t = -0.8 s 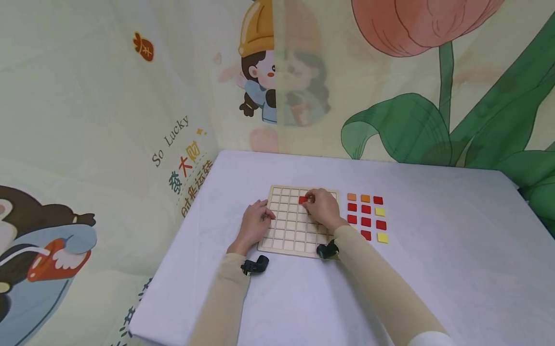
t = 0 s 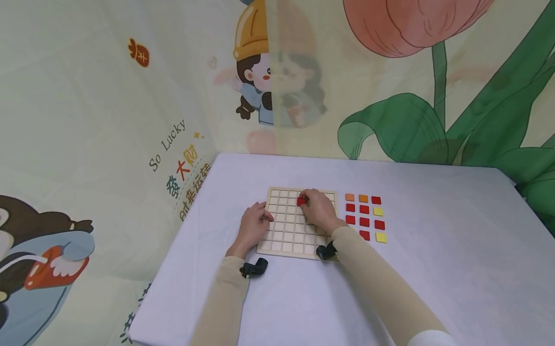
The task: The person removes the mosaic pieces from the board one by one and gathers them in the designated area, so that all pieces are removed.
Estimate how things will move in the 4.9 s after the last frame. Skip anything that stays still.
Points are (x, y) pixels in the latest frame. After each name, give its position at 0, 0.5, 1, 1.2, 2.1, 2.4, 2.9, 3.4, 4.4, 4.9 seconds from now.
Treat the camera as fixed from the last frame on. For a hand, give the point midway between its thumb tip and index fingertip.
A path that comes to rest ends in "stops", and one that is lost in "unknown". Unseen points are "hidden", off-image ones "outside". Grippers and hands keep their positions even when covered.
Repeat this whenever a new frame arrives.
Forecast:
red square mosaic tile: (301, 201) (308, 199) (320, 202) (327, 207) (363, 222) (375, 224) (394, 230) (399, 235) (395, 239) (394, 239)
right hand: (299, 202) (305, 199) (318, 203) (324, 208) (361, 223) (376, 225) (394, 230) (399, 236) stops

